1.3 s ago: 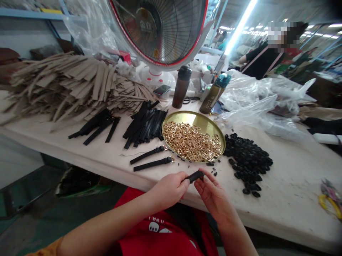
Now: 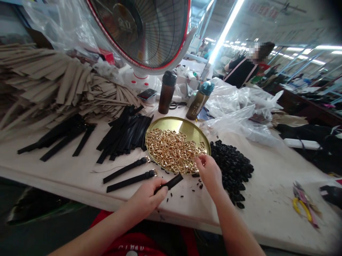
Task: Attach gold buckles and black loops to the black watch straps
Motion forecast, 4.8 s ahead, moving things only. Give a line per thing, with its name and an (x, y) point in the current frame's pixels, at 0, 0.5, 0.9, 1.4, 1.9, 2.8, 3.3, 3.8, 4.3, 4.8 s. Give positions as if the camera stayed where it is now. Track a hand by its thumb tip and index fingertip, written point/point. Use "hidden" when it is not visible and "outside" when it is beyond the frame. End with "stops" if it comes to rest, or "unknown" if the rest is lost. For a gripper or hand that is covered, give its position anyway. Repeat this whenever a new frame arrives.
black watch strap: (168, 185) (168, 173) (162, 185) (161, 186) (163, 199) (166, 206) (168, 203) (169, 202) (177, 198) (176, 203)
gold buckle: (198, 159) (195, 169) (169, 193) (170, 194) (175, 193) (164, 214) (165, 210) (162, 202) hidden hidden
left hand: (168, 189)/(170, 193) (172, 182)/(171, 178) (166, 196)/(167, 194) (168, 196)/(165, 201) (162, 204)/(161, 212) (166, 214)/(161, 220) (166, 211)/(162, 212) (166, 210)/(160, 213) (180, 201)/(178, 200) (180, 206)/(175, 211)
right hand: (194, 161)/(195, 163) (194, 168)/(194, 171) (173, 201)/(170, 195) (171, 200)/(172, 202) (178, 193)/(178, 194) (171, 202)/(169, 207) (166, 208)/(165, 207) (168, 207)/(168, 208) (199, 201)/(196, 199) (217, 189)/(215, 192)

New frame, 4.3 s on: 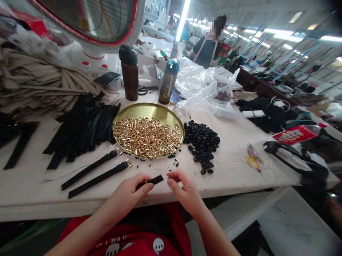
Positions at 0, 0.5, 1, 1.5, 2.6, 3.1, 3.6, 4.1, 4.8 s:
black watch strap: (150, 183) (149, 187) (145, 196) (146, 190) (145, 184) (144, 190) (147, 184) (141, 202) (136, 238)
gold buckle: hidden hidden hidden hidden hidden hidden (142, 185) (149, 197) (154, 221)
black strap loop: hidden hidden hidden (188, 153) (155, 179) (151, 184) (148, 185) (147, 205) (149, 223)
left hand: (152, 184)/(152, 184) (152, 189)/(150, 195) (148, 198)/(146, 203) (150, 193)/(148, 197) (146, 188)/(148, 192) (147, 191)/(151, 191) (142, 190)/(142, 186) (143, 204)/(144, 199) (133, 242)/(137, 229)
right hand: (172, 179)/(169, 178) (190, 164)/(189, 167) (191, 150)/(191, 147) (189, 154)/(187, 152) (157, 180)/(159, 176) (153, 186)/(152, 181) (159, 178)/(148, 181) (147, 203)/(148, 205) (137, 226)/(144, 223)

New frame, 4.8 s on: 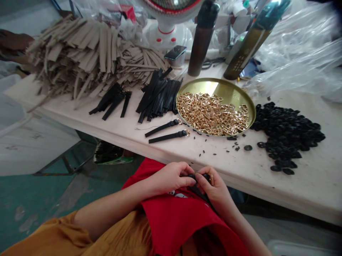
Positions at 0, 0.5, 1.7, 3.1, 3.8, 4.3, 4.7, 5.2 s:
black watch strap: (194, 182) (192, 178) (192, 183) (192, 175) (169, 134) (118, 89) hidden hidden
gold buckle: (211, 178) hidden (209, 187) (209, 181) (184, 133) hidden hidden hidden
black strap with gold buckle: (162, 127) (162, 127) (162, 127) (162, 127) (168, 124) (118, 86) hidden hidden
black strap with gold buckle: (168, 137) (168, 137) (168, 137) (168, 137) (167, 135) (118, 88) hidden hidden
left hand: (194, 182)/(194, 177) (195, 177)/(189, 176) (191, 189)/(188, 194) (198, 182)/(195, 189) (169, 137)/(169, 121) (118, 97)/(120, 85) (128, 96)/(127, 92) (163, 105)/(165, 104)
right hand: (197, 174)/(200, 177) (195, 172)/(197, 175) (196, 180)/(194, 181) (199, 173)/(193, 169) (190, 136)/(195, 126) unknown

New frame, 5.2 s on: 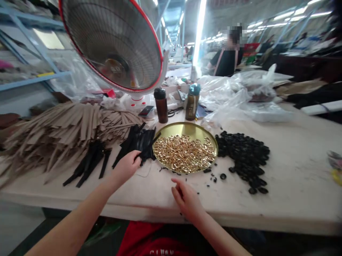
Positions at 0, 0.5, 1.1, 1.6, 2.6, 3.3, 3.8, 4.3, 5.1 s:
black strap loop: (223, 176) (223, 176) (223, 176) (223, 176) (217, 179) (199, 200) (185, 191) hidden hidden
black watch strap: (140, 154) (192, 197) (195, 199) (192, 200) (185, 191) (194, 201) (187, 188) (176, 181) (175, 190)
gold buckle: hidden hidden hidden hidden hidden hidden hidden (201, 160) (183, 199)
left hand: (141, 160)/(143, 157) (174, 200)/(170, 201) (174, 206)/(173, 202) (171, 203)/(171, 197) (187, 195)/(190, 202) (193, 204)/(196, 215) (181, 191)/(186, 189) (174, 187)/(177, 191) (179, 199)/(179, 202)
right hand: (175, 189)/(173, 181) (222, 194)/(223, 195) (226, 193)/(224, 195) (226, 198)/(223, 191) (218, 180)/(215, 179) (198, 199)/(199, 201) (196, 183)/(196, 190) (201, 161)/(202, 165) (184, 206)/(184, 212)

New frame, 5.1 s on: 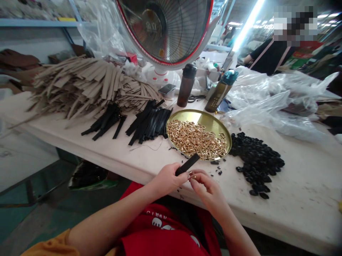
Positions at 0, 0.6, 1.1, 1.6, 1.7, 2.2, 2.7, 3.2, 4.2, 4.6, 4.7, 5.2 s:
black watch strap: (185, 166) (187, 168) (186, 175) (187, 181) (187, 182) (194, 177) (192, 178) (190, 184) (191, 192) (194, 188) (200, 188) (194, 175)
gold buckle: (191, 175) (198, 169) (198, 170) (197, 180) (197, 181) (189, 179) (186, 177) (186, 180) (187, 187) (190, 186) hidden hidden
left hand: (187, 174)/(185, 177) (185, 171)/(183, 179) (182, 177)/(183, 183) (182, 183)/(181, 189) (184, 184)/(182, 190) (190, 182)/(188, 188) (189, 181)/(186, 187) (189, 188)/(185, 196) (187, 193)/(183, 197) (198, 193)/(195, 186) (199, 190)/(197, 189) (197, 178)/(193, 185)
right hand: (192, 181)/(190, 185) (200, 170)/(200, 167) (198, 171)/(198, 168) (199, 178)/(195, 175) (199, 178)/(194, 176) (194, 180)/(192, 182) (192, 181)/(192, 185) (193, 184)/(192, 192) (190, 194)/(190, 196) (201, 192)/(197, 194) (210, 192)/(205, 191) (237, 167)/(238, 169)

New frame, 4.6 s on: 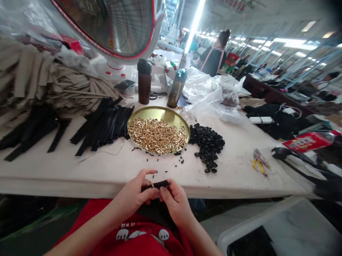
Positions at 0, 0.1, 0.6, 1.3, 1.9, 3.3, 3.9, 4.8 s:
black watch strap: (155, 186) (161, 184) (156, 173) (153, 166) (154, 162) (151, 164) (153, 169) (153, 176)
black strap loop: hidden hidden hidden hidden (170, 148) (159, 160) (157, 167) (157, 173)
left hand: (158, 190)/(157, 184) (160, 186)/(160, 186) (159, 175)/(155, 183) (154, 169)/(154, 174) (156, 162)/(157, 168) (153, 166)/(155, 172) (153, 171)/(155, 175) (152, 180)/(153, 178)
right hand: (160, 188)/(158, 191) (169, 185)/(166, 185) (194, 155)/(195, 156) (187, 147)/(187, 145) (170, 150)/(170, 149) (163, 159)/(162, 157) (160, 167)/(158, 164) (157, 176)/(158, 174)

